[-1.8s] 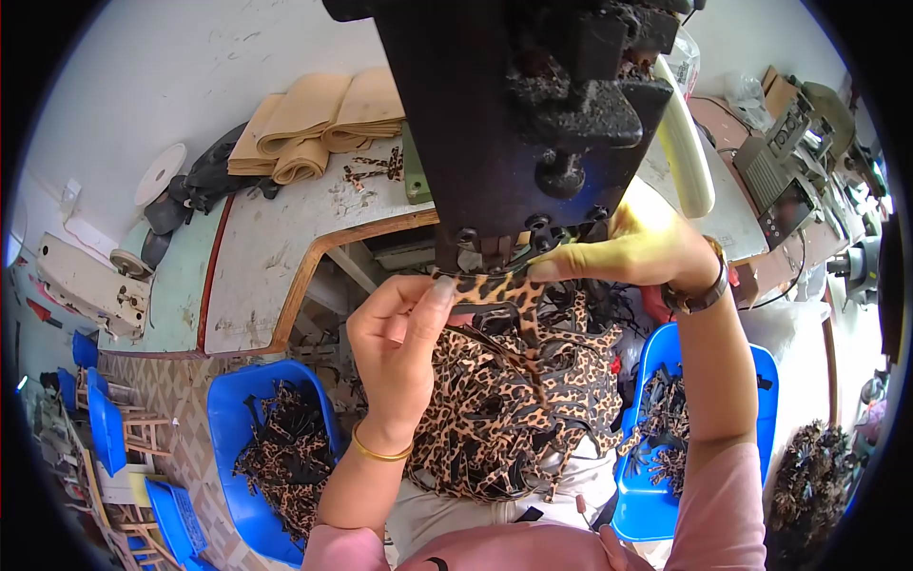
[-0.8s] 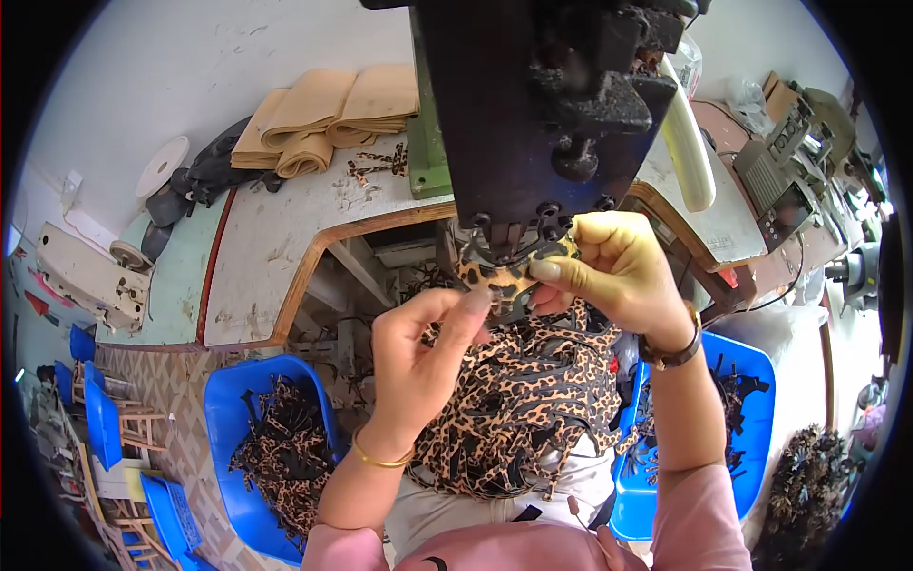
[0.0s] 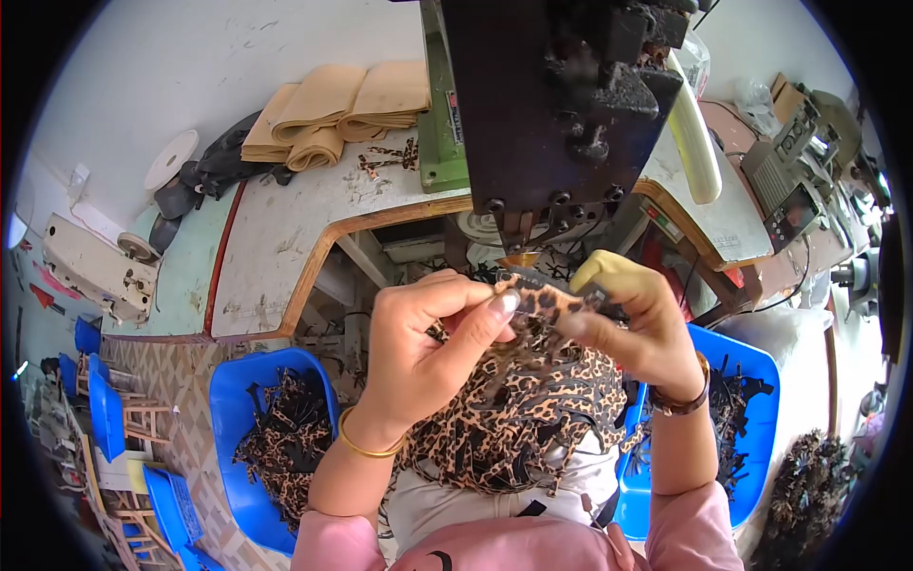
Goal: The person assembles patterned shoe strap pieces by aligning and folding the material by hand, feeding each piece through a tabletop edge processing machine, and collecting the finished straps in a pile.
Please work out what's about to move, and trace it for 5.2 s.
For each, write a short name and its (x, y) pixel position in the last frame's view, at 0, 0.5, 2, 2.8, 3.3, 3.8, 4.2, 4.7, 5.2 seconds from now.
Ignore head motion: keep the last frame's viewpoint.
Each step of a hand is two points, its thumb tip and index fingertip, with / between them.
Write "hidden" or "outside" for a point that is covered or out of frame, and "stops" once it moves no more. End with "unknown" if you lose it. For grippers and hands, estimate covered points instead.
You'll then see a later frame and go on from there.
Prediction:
leopard-print shoe strap piece: (539, 303) (559, 268) (537, 287) (508, 266) (519, 279) (530, 313) (556, 278) (542, 281) (558, 270)
left hand: (506, 308)/(503, 312) (523, 281)/(532, 294) (522, 279)/(520, 290) (386, 249)/(386, 270) (491, 276)/(493, 303) (510, 323)/(499, 309) (530, 284)/(532, 287) (503, 287)/(505, 308) (530, 279)/(541, 285)
right hand: (565, 324)/(571, 314) (596, 255)/(584, 277) (559, 275)/(572, 251) (579, 239)/(606, 225) (550, 254)/(571, 222) (563, 314)/(569, 305) (564, 316)/(563, 288) (553, 341)/(570, 261) (574, 210)/(585, 232)

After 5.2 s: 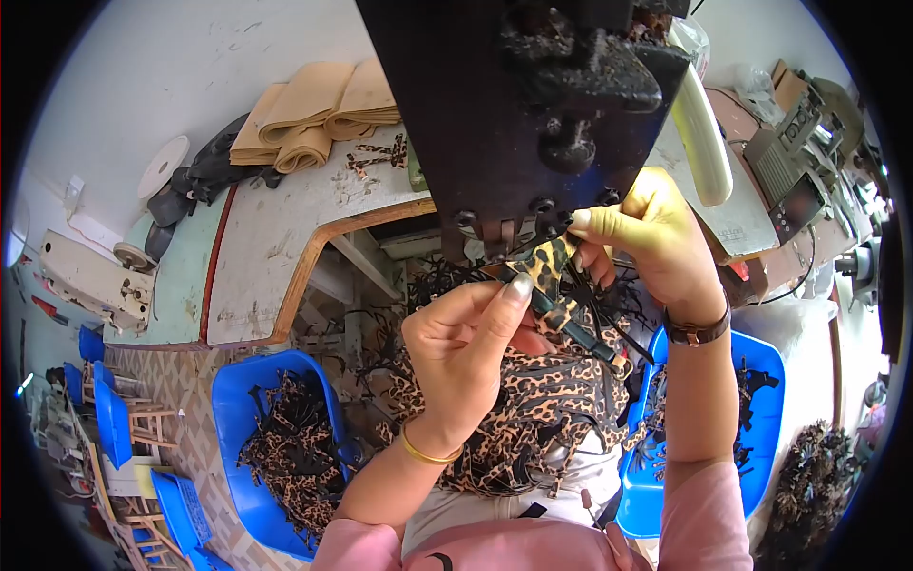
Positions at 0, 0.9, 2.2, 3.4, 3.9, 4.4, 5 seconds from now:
leopard-print shoe strap piece: (549, 278) (387, 352) hidden hidden hidden hidden hidden
leopard-print shoe strap piece: hidden hidden (559, 265) (498, 274) (501, 280) (491, 306) (561, 286)
left hand: (518, 290)/(531, 295) (288, 337)/(309, 346) (520, 288)/(534, 311) (411, 275)/(409, 306) (435, 290)/(444, 316) (455, 347)/(442, 362) (524, 294)/(524, 309)
right hand: (566, 212)/(579, 235) (543, 262)/(563, 256) (573, 224)/(580, 227) (618, 242)/(624, 199) (537, 256)/(554, 271) (477, 329)/(465, 317) (592, 278)/(583, 302)

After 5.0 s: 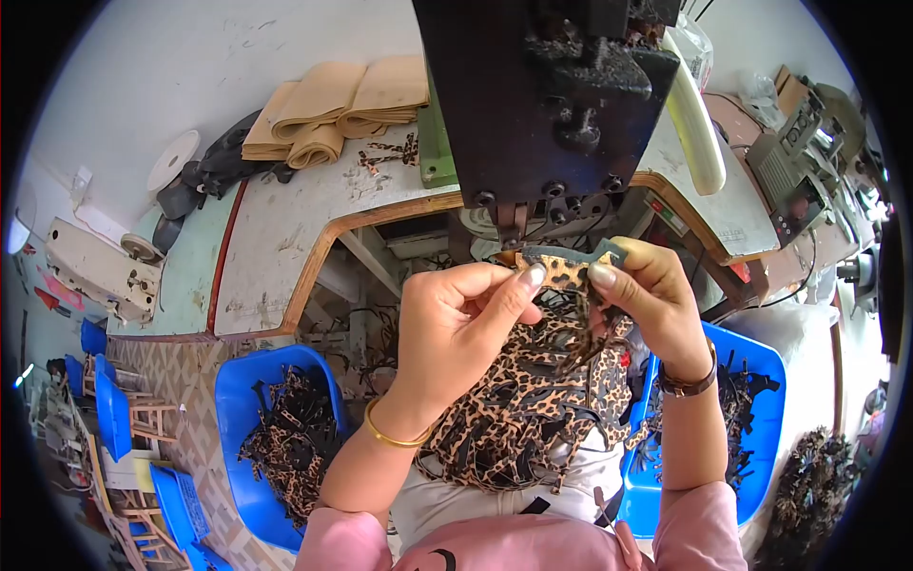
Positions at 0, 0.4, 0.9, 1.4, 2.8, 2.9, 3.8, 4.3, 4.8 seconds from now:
leopard-print shoe strap piece: (568, 273) (557, 260) (490, 265) (530, 283) (526, 279) (517, 276) (563, 289) (571, 270) (519, 321)
left hand: (533, 279)/(532, 295) (519, 270)/(527, 291) (438, 256)/(446, 262) (502, 267)/(500, 274) (494, 276)/(498, 306) (498, 272)/(503, 300) (513, 290)/(509, 295) (506, 270)/(511, 280) (507, 320)/(497, 309)
right hand: (597, 265)/(588, 289) (587, 239)/(575, 253) (529, 283)/(528, 221) (535, 272)/(550, 180) (539, 272)/(538, 211) (544, 263)/(549, 220) (565, 339)/(556, 303) (557, 326)/(537, 277) (557, 312)/(567, 267)

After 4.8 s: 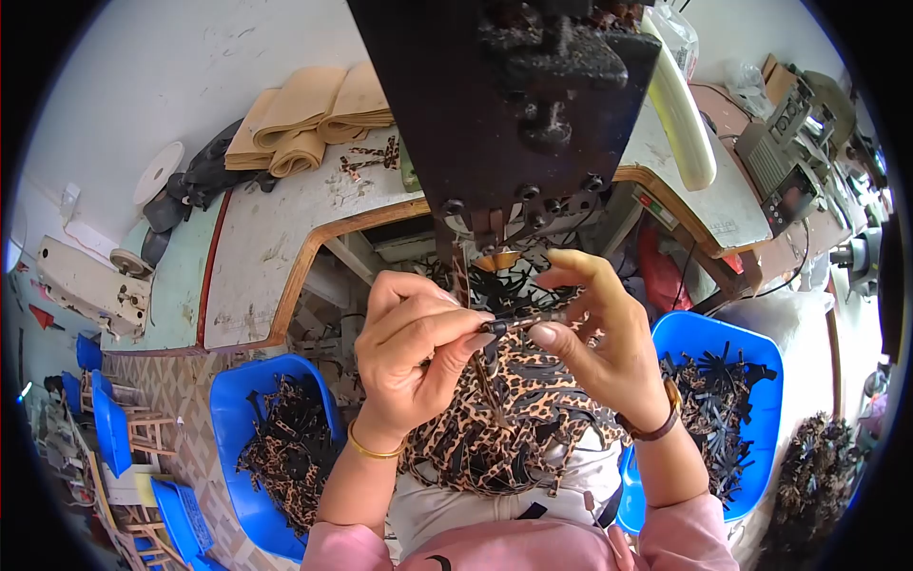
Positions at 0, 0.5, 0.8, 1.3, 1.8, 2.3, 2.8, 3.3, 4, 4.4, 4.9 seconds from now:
leopard-print shoe strap piece: (502, 328) (544, 272) (537, 269) (480, 282) (308, 448) hidden hidden hidden hidden hidden hidden
leopard-print shoe strap piece: hidden hidden hidden hidden hidden (493, 413) (548, 255) (510, 267) (455, 272) (492, 264) (492, 348)
left hand: (489, 328)/(478, 318) (511, 291)/(510, 297) (510, 282)/(513, 287) (432, 289)/(430, 289) (263, 447)/(263, 465) (446, 397)/(450, 383) (518, 277)/(525, 308) (441, 265)/(463, 280) (361, 273)/(358, 304) (455, 285)/(474, 314) (450, 348)/(426, 353)
right hand: (541, 317)/(551, 270) (545, 245)/(556, 262) (541, 220)/(545, 249) (518, 259)/(534, 226) (535, 390)/(543, 367) (544, 407)/(538, 397) (571, 224)/(555, 164) (542, 246)/(569, 218) (580, 214)/(589, 214) (525, 259)/(521, 242) (506, 367)/(503, 353)

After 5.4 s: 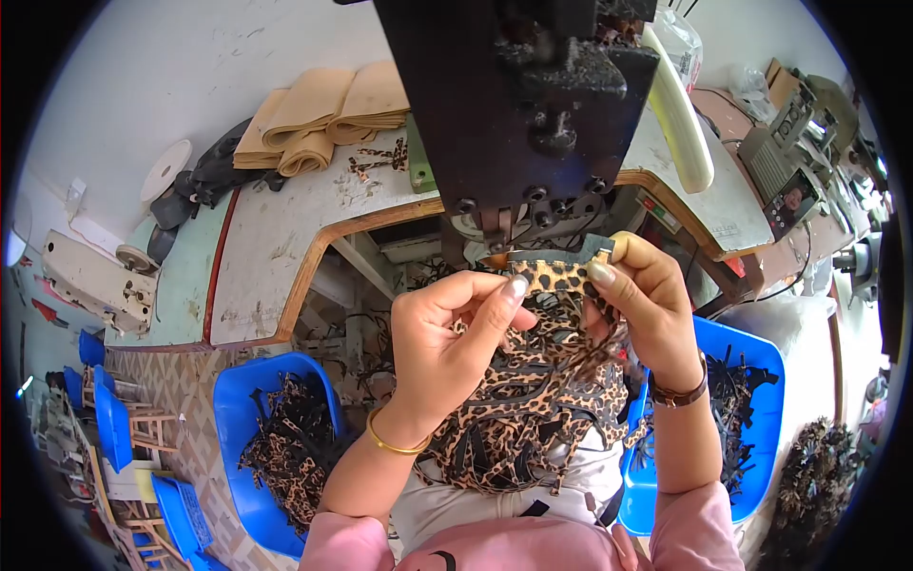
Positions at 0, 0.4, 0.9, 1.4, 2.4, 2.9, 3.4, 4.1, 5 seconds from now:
leopard-print shoe strap piece: (556, 277) (540, 262) (476, 269) (488, 290) (517, 262) (481, 267) (507, 276) (528, 312) (530, 265)
left hand: (514, 287)/(522, 296) (490, 282)/(497, 290) (414, 263)/(423, 268) (459, 275)/(460, 274) (473, 280)/(473, 289) (378, 268)/(378, 288) (494, 286)/(497, 308) (507, 315)/(504, 315) (502, 281)/(513, 300)
right hand: (597, 263)/(596, 278) (574, 241)/(566, 250) (517, 282)/(509, 232) (521, 276)/(522, 216) (573, 243)/(593, 212) (564, 258)/(550, 207) (556, 245)/(574, 221) (579, 356)/(570, 325) (556, 278)/(592, 205)

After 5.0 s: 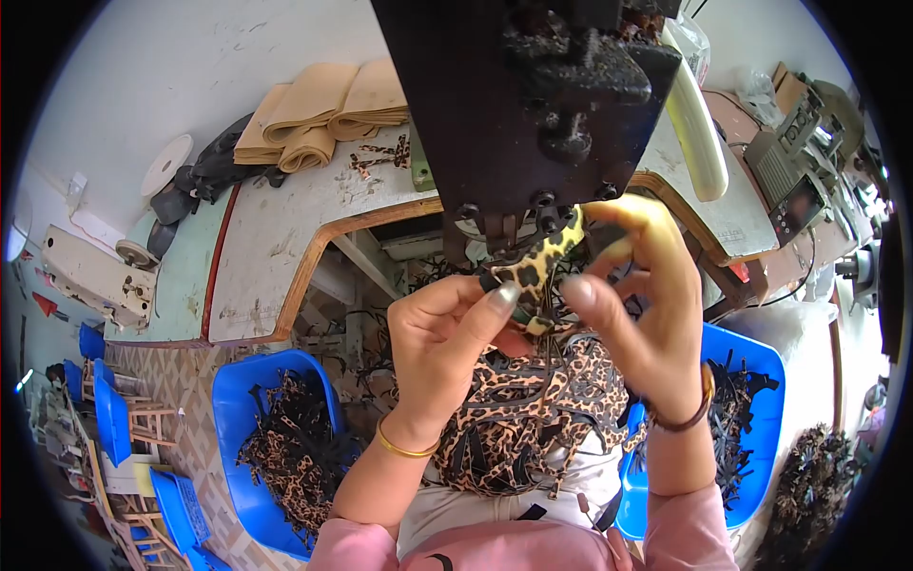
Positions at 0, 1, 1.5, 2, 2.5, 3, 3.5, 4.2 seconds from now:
leopard-print shoe strap piece: (535, 271) (527, 280) (427, 306) (307, 463) hidden hidden hidden hidden
leopard-print shoe strap piece: hidden hidden hidden hidden (503, 401) (555, 265) (507, 272) (463, 271)
left hand: (506, 287)/(516, 307) (494, 282)/(506, 298) (359, 281)/(369, 298) (273, 461)/(262, 471) (475, 394)/(472, 397) (526, 284)/(534, 301) (458, 263)/(473, 262) (361, 268)/(359, 278)
right hand: (562, 287)/(600, 210) (558, 223)/(568, 235) (507, 271)/(549, 260) (472, 417)/(485, 398) (534, 398)/(542, 387) (569, 256)/(558, 209) (535, 276)/(535, 223) (567, 233)/(577, 233)

